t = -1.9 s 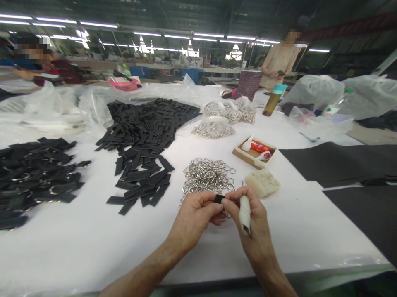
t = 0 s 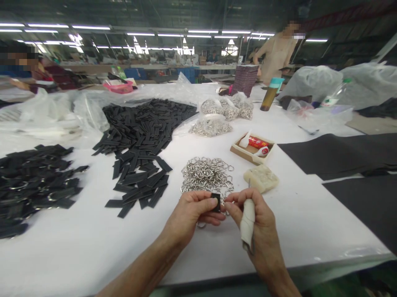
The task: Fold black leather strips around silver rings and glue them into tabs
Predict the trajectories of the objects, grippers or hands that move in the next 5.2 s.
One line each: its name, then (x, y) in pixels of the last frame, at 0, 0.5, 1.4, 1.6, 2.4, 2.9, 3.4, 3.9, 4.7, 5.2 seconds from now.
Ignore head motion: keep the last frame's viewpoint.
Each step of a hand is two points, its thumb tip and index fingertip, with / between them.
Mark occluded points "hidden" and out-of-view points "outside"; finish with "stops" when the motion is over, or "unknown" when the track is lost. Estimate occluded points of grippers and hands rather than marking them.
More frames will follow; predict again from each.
awl with white wrapped handle: (247, 221) (309, 220) (296, 185) (302, 187) (294, 208) (286, 209) (302, 206) (297, 228) (266, 220) (244, 221)
folded black leather tab with silver ring: (216, 202) (215, 203) (222, 202) (221, 202) (224, 206) (225, 207) (222, 208) (219, 207) hidden hidden
left hand: (222, 201)/(222, 204) (222, 200)/(223, 206) (230, 200)/(229, 206) (229, 200)/(228, 206) (230, 206)/(233, 210) (229, 208)/(233, 211) (226, 207)/(228, 215) (222, 206)/(227, 215) (79, 190)/(70, 176) (157, 198)/(159, 200)
right hand: (227, 202)/(236, 206) (278, 194)/(276, 195) (275, 175)/(280, 187) (278, 176)/(282, 188) (259, 192)/(261, 209) (250, 194)/(254, 211) (263, 191)/(266, 206) (252, 201)/(260, 207) (247, 218)/(243, 202) (234, 216)/(230, 204)

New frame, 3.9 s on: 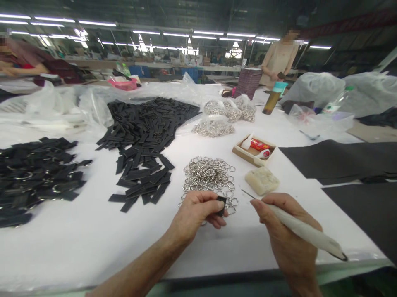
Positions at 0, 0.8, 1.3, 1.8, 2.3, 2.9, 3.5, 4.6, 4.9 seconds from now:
awl with white wrapped handle: (297, 227) (267, 219) (245, 220) (219, 226) (213, 229) (227, 206) (210, 219) (219, 235) (199, 248)
black leather strip: hidden hidden (158, 187) (193, 202) (196, 195) (195, 200) (198, 205) (201, 204) (174, 216)
silver metal ring: hidden hidden hidden hidden hidden (215, 192) (199, 193) (203, 202) (176, 216)
left hand: (224, 204)/(228, 213) (83, 183)/(75, 169) (159, 195)/(161, 196) (194, 204)/(195, 204) (194, 189)/(200, 193) (200, 199)/(202, 201) (203, 205)/(206, 190) (201, 202)/(203, 200) (178, 211)/(177, 212)
right hand: (254, 200)/(261, 206) (249, 216)/(245, 201) (235, 215)/(231, 203) (220, 210)/(211, 213) (213, 213)/(206, 212) (219, 195)/(216, 196) (205, 207)/(200, 202) (212, 219)/(202, 222) (188, 228)/(177, 229)

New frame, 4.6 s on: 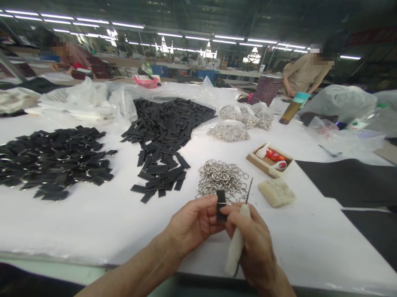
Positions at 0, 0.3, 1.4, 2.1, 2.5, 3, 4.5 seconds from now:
awl with white wrapped handle: (238, 238) (219, 246) (205, 235) (140, 253) (152, 282) (191, 281) (211, 261)
black leather strip: (221, 205) (196, 212) (175, 217) (113, 245) (124, 264) (156, 275) (183, 252)
silver metal ring: (222, 204) (198, 213) (179, 223) (116, 249) (127, 272) (162, 281) hidden
left hand: (220, 203)/(222, 201) (200, 208)/(199, 209) (177, 214)/(183, 220) (117, 247)/(124, 245) (125, 266)/(133, 271) (160, 274)/(171, 277) (189, 254)/(197, 256)
right hand: (230, 221)/(222, 222) (209, 226)/(199, 224) (187, 224)/(190, 217) (122, 249)/(131, 247) (132, 274)/(140, 268) (169, 272)/(173, 260) (189, 250)/(196, 249)

